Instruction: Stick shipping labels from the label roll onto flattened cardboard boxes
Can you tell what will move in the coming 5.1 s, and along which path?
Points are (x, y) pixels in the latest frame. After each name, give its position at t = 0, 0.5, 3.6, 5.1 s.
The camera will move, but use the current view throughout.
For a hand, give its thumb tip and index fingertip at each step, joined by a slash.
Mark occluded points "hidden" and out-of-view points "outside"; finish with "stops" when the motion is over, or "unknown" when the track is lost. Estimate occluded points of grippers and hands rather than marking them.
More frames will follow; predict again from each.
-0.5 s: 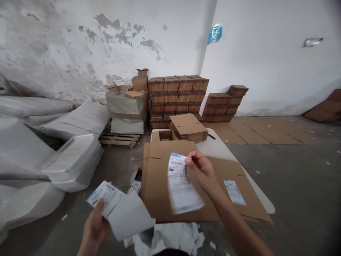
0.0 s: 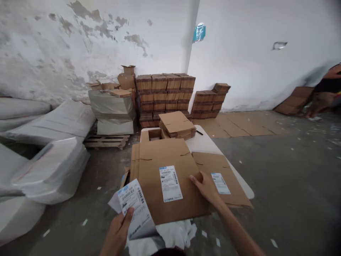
strip of white shipping labels: hidden (129, 202) (142, 197) (142, 198)

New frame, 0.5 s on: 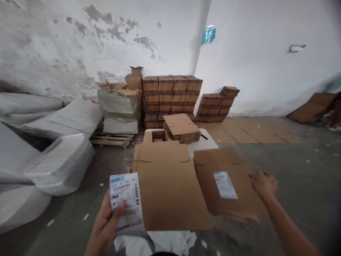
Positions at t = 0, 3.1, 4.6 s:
strip of white shipping labels: (126, 203) (139, 198) (139, 200)
left hand: (127, 202)/(122, 186) (144, 204)/(147, 195) (144, 211)/(147, 198)

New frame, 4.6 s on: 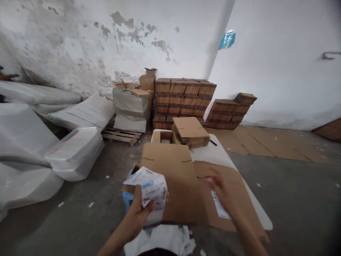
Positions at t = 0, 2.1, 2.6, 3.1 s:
strip of white shipping labels: (151, 192) (130, 202) (135, 206) (137, 187)
flattened brown cardboard box: hidden (163, 177) (170, 182) (220, 199)
white and blue shipping label: hidden hidden (169, 186) (217, 204)
left hand: (156, 202)/(157, 191) (123, 189)/(129, 186) (134, 193)/(136, 193) (142, 193)/(144, 182)

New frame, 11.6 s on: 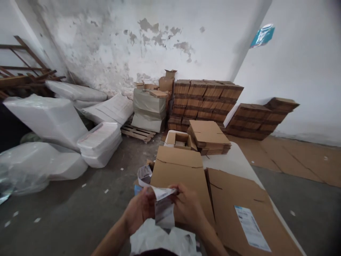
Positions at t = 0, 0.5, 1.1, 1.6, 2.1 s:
strip of white shipping labels: (164, 201) (149, 192) (142, 199) (157, 198) (160, 182)
flattened brown cardboard box: (181, 179) (181, 179) (181, 179) (213, 194) (243, 207)
white and blue shipping label: hidden (148, 182) (180, 179) (207, 193) (245, 213)
left hand: (156, 190)/(163, 193) (143, 173)/(154, 174) (135, 179)/(139, 180) (155, 184)/(158, 186) (169, 200)/(171, 189)
right hand: (167, 197)/(163, 192) (159, 190)/(157, 179) (182, 173)/(181, 174) unknown

